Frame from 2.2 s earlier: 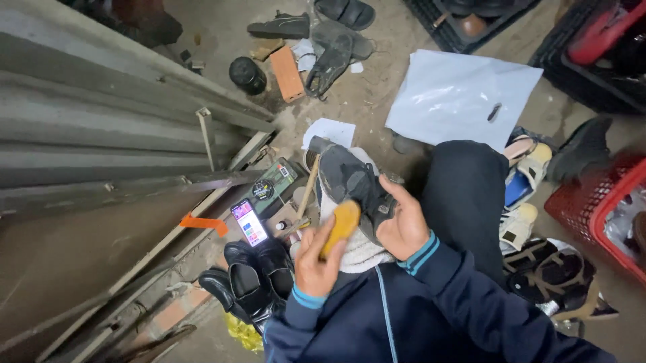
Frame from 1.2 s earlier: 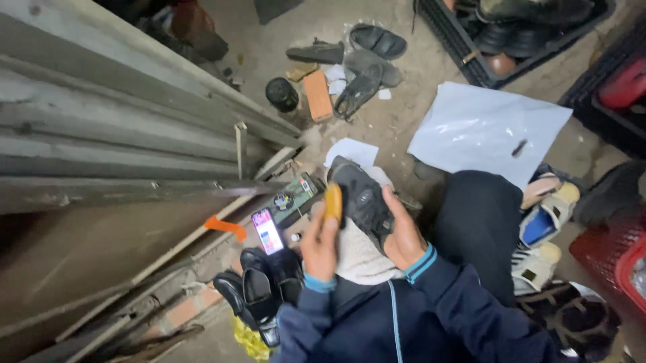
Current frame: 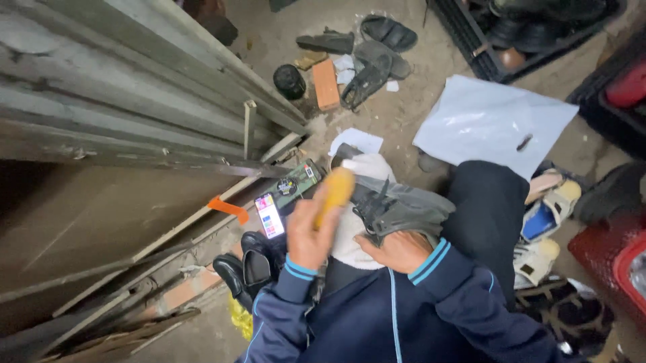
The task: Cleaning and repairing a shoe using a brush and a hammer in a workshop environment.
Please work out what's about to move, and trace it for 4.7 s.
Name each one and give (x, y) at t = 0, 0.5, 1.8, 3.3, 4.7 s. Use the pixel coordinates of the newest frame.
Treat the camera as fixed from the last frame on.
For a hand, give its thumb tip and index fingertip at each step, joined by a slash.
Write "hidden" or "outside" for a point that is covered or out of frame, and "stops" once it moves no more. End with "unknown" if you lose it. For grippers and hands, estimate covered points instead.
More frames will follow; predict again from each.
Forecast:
black lace-up sneaker: (399, 209) (395, 211) (390, 199) (413, 193) (409, 206)
yellow wooden shoe brush: (334, 197) (344, 202) (390, 213) hidden hidden
rubber mallet with wooden handle: (340, 169) (340, 169) (340, 169) (340, 169) (326, 169)
left hand: (337, 208)/(326, 188) (344, 216)/(340, 193) (380, 230)/(385, 202) (346, 250)/(345, 242) (325, 189)/(337, 181)
right hand: (348, 232)/(366, 202) (353, 238)/(371, 230) (375, 249)/(384, 249) (438, 180)/(426, 175) (433, 185)/(418, 189)

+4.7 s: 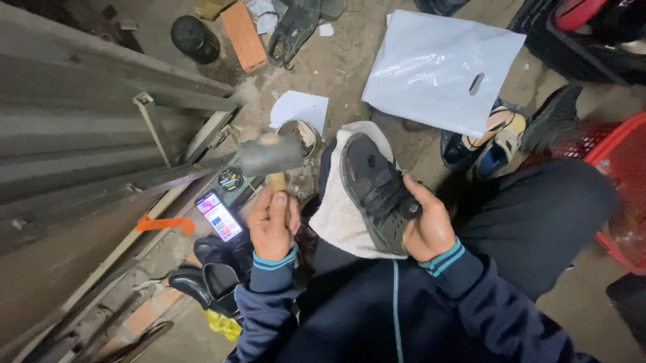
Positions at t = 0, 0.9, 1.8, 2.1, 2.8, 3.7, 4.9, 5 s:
black lace-up sneaker: (380, 194) (393, 203) (422, 213) (431, 213) (412, 180) (375, 206) (380, 186) (374, 184)
rubber mallet with wooden handle: (275, 169) (293, 196) (317, 212) (340, 214) (322, 218) (336, 229) (299, 230) (284, 241)
left hand: (280, 193)/(291, 180) (290, 221)/(293, 204) (312, 235)/(308, 220) (333, 235)/(328, 211) (333, 233)/(309, 193) (331, 240)/(320, 207) (318, 233)/(300, 215) (327, 240)/(314, 235)
right hand: (404, 169)/(385, 169) (380, 198)/(376, 192) (390, 236)/(387, 201) (392, 254)/(389, 215) (408, 199)/(409, 208) (365, 165)/(365, 172) (352, 224)/(366, 213) (355, 215)/(362, 205)

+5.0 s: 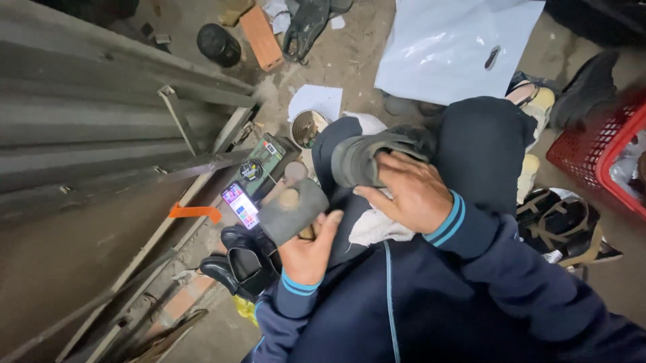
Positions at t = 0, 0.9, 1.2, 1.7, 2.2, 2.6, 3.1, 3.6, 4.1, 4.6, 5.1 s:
black lace-up sneaker: (378, 156) (430, 122) (399, 128) (364, 151) (374, 143) (382, 139) (373, 148) (367, 172) (364, 168) (365, 171) (374, 180)
rubber mallet with wooden handle: (296, 217) (254, 221) (261, 246) (343, 250) (301, 238) (332, 213) (328, 205) (328, 222) (327, 215) (326, 204) (317, 197)
left hand: (337, 216)/(325, 211) (285, 221)/(263, 197) (279, 249)/(262, 238) (352, 260)/(345, 246) (307, 255)/(278, 226) (333, 225)/(316, 193) (329, 222)/(311, 188) (329, 239)/(312, 204) (326, 230)/(316, 201) (327, 218)/(312, 186) (321, 208)/(302, 178)
right hand: (361, 187)/(368, 178) (420, 137)/(414, 132) (392, 157)/(388, 138) (357, 163)/(350, 151) (354, 202)/(382, 204) (366, 201)/(383, 206) (363, 208)/(383, 211) (377, 238)/(398, 236) (376, 225)/(381, 210) (370, 225)/(374, 213) (381, 222)/(412, 230)

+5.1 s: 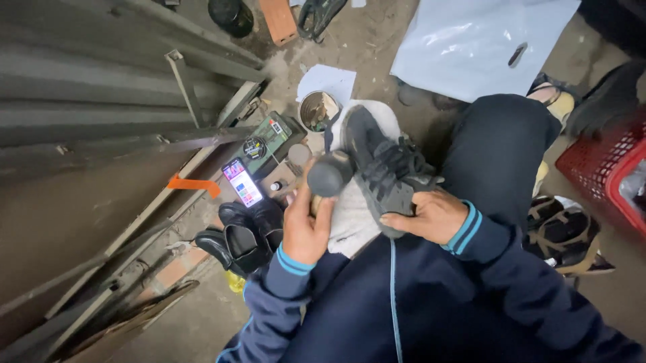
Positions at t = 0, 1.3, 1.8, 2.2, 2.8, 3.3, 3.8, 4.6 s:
black lace-up sneaker: (384, 169) (408, 186) (409, 192) (408, 185) (439, 182) (429, 181) (427, 192) (388, 178)
rubber mallet with wooden handle: (327, 182) (305, 176) (316, 172) (309, 172) (321, 184) (331, 180) (358, 197) (324, 198)
left hand: (329, 193)/(313, 160) (307, 192)/(319, 212) (320, 190)/(322, 209) (305, 192)/(318, 191) (326, 196)/(327, 186) (333, 198)/(330, 184) (352, 215)/(344, 174) (325, 207)/(317, 172)
right hand: (387, 213)/(416, 224) (435, 231)/(420, 201) (431, 243)/(435, 210) (420, 189)/(427, 190) (422, 213)/(420, 188) (403, 211)/(426, 226) (408, 233)/(396, 225) (368, 217)/(387, 222)

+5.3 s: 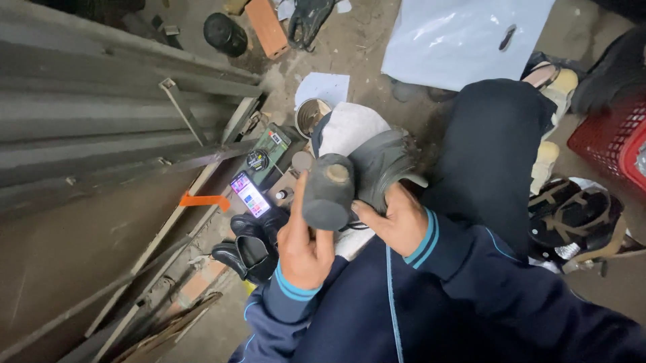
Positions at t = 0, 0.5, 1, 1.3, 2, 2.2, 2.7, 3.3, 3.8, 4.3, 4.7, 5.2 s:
black lace-up sneaker: (382, 169) (370, 168) (367, 179) (369, 167) (372, 164) (381, 162) (352, 151) outside (583, 126) (607, 80) (572, 64) (572, 64)
rubber mallet with wooden handle: (327, 198) (316, 218) (314, 227) (303, 203) (280, 198) (305, 193) (253, 196) (333, 180) (329, 180) (333, 182) (345, 180) (243, 219)
left hand: (320, 215)/(302, 178) (313, 239)/(295, 209) (307, 244)/(291, 214) (310, 226)/(296, 201) (292, 206)/(291, 210) (317, 202)/(310, 212) (268, 212)/(270, 213) (338, 197)/(329, 177) (336, 197)/(321, 182) (342, 196)/(325, 181) (349, 197)/(342, 185) (260, 228)/(257, 228)
right hand: (349, 202)/(363, 190) (350, 214)/(361, 190) (346, 228)/(387, 235) (372, 194)/(373, 200) (370, 192)/(368, 193) (367, 194)/(367, 196) (377, 171)/(369, 172) (635, 180)/outside (574, 131)/(585, 135) (604, 90)/(629, 74) (499, 171)/(494, 165) (524, 171)/(526, 165)

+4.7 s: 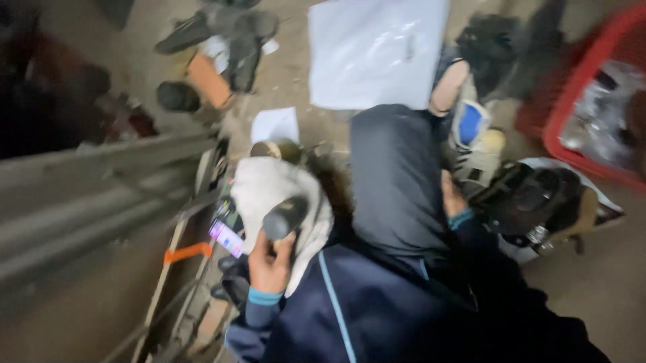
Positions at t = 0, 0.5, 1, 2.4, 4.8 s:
rubber mallet with wooden handle: (284, 222) (206, 272) (289, 222) (300, 209) (209, 157)
worn dark sandal: (242, 57) (242, 57) (242, 57) (242, 57) (200, 23)
left hand: (289, 237)/(282, 227) (215, 283)/(213, 283) (287, 240)/(278, 226) (314, 208)/(310, 196) unknown
right hand: (445, 172)/(445, 164) (480, 161)/(482, 154) unknown

